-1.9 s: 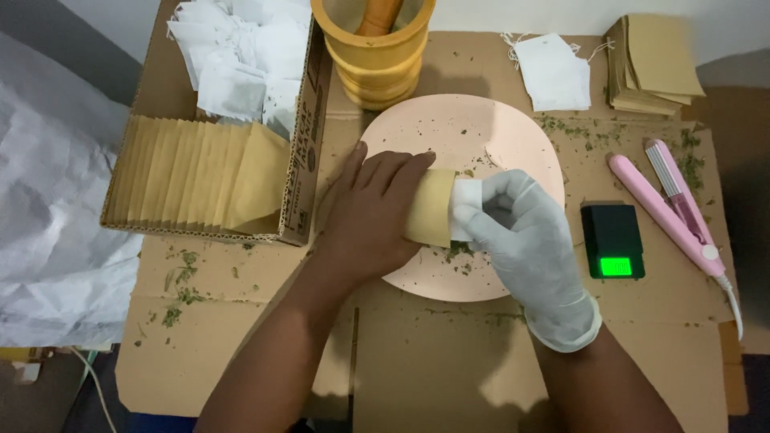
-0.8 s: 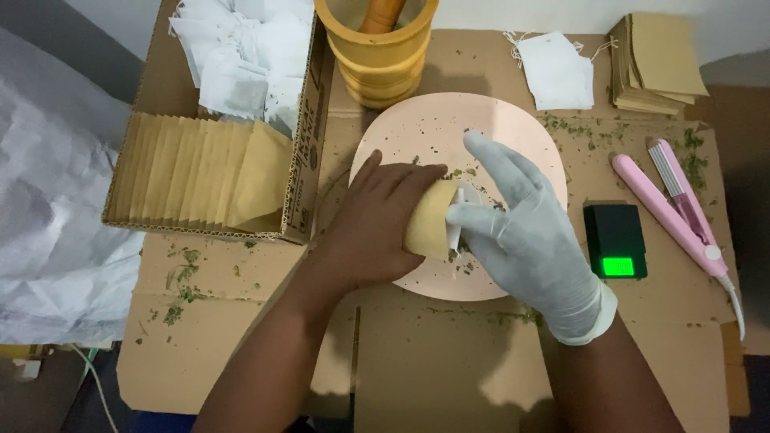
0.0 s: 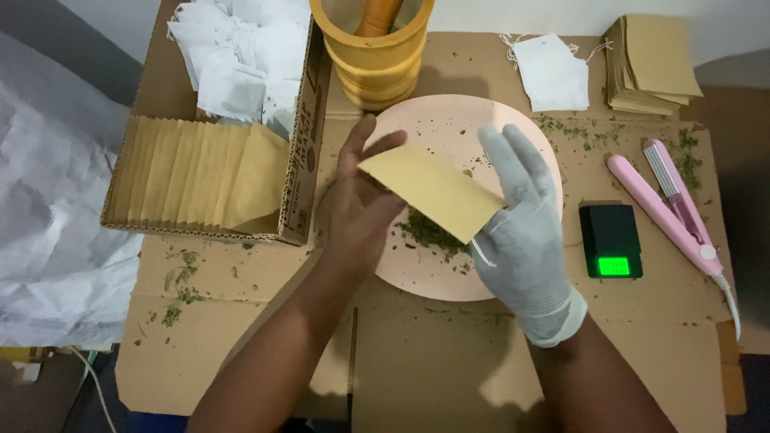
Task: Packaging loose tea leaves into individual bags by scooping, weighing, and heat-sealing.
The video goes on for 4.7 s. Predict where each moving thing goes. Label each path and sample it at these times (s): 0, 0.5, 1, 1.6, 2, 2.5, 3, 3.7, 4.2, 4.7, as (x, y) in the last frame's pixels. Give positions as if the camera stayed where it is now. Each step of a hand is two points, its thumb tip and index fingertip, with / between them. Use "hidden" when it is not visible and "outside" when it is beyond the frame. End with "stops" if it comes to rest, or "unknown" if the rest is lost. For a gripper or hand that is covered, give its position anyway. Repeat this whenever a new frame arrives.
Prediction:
brown paper pouch: (431, 192) (400, 192) (418, 187) (410, 188) (411, 190) (415, 191) (416, 187) (414, 187) (389, 176) (418, 187)
left hand: (409, 189)/(372, 123) (384, 176)/(379, 119) (414, 171)/(406, 121) (401, 166)/(398, 124) (388, 161)/(388, 120) (400, 165)/(401, 132) (408, 166)/(405, 128) (398, 163)/(395, 126) (351, 148)/(399, 131) (374, 157)/(402, 134)
right hand: (464, 196)/(457, 182) (427, 219)/(423, 188) (439, 210)/(457, 172) (439, 216)/(429, 177) (442, 216)/(460, 186) (449, 213)/(430, 173) (457, 208)/(440, 165) (451, 210)/(442, 169) (466, 224)/(465, 201) (462, 215)/(462, 221)

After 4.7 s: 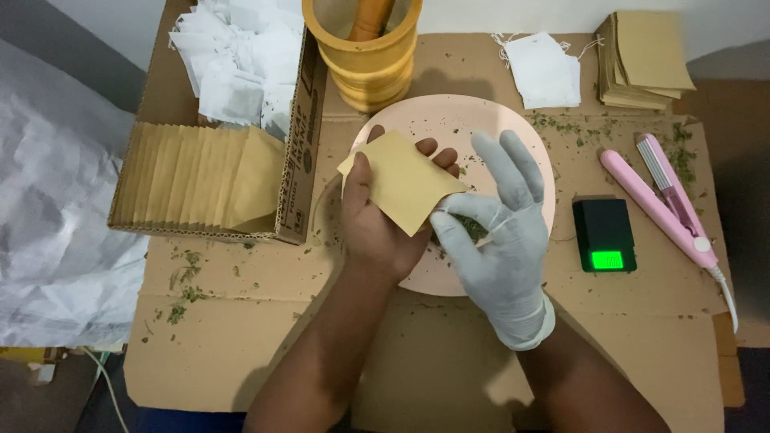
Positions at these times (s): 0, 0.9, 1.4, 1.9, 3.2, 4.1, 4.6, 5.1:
brown paper pouch: (403, 182) (400, 179) (393, 179) (393, 178) (450, 165) (472, 195) (451, 198) (448, 194)
left hand: (360, 153)/(386, 131) (356, 153)/(378, 129) (350, 155)/(419, 143) (350, 151)/(423, 142) (420, 168)/(390, 125) (447, 195)/(446, 170) (430, 171)/(407, 198) (432, 170)/(435, 174)
right hand: (444, 207)/(444, 213) (467, 210)/(456, 200) (423, 222)/(417, 210) (439, 212)/(435, 198) (494, 184)/(536, 120) (496, 178)/(530, 119) (478, 181)/(504, 130) (485, 176)/(508, 133)

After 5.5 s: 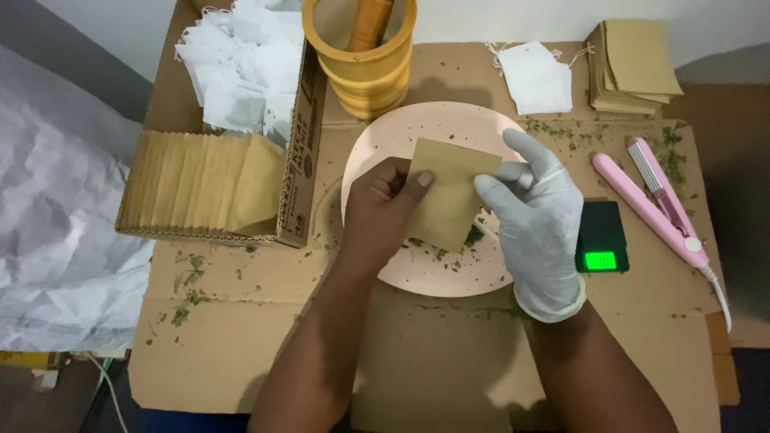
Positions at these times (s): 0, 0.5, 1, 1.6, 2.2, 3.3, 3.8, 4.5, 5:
brown paper pouch: (450, 195) (444, 191) (446, 195) (456, 207) (445, 218) (448, 223) stops
pink heat sealer: (654, 202) (654, 202) (658, 206) (707, 187) (513, 205) (503, 207) stops
left hand: (429, 174)/(427, 186) (423, 173)/(426, 180) (427, 176)/(427, 180) (439, 187)/(432, 201) (432, 193)/(427, 204) (439, 200)/(441, 199) (441, 194)/(440, 195) stops
right hand: (482, 179)/(507, 135) (625, 141)/(647, 105) (648, 218)/(659, 183) (684, 210)/(718, 144) (502, 212)/(511, 166) (499, 214)/(497, 185) (492, 214)/(493, 187) stops

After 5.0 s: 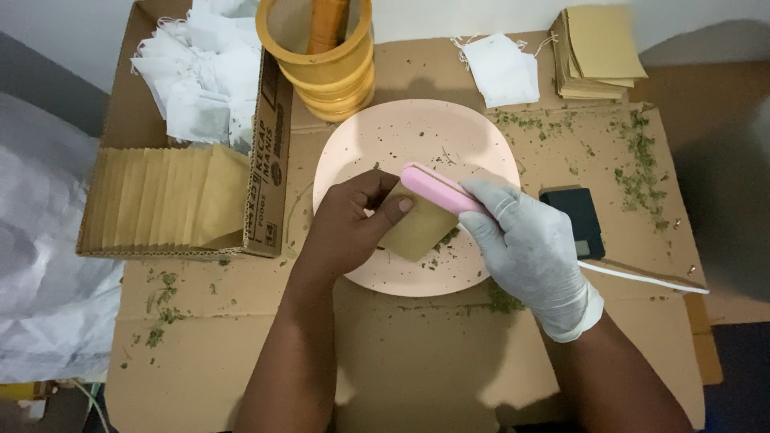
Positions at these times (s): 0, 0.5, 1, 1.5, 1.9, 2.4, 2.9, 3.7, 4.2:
left hand: (409, 195)/(409, 189) (391, 182)/(396, 176) (397, 182)/(401, 181) (402, 186)/(401, 185) (405, 187)/(406, 187) (404, 192)/(406, 190) stops

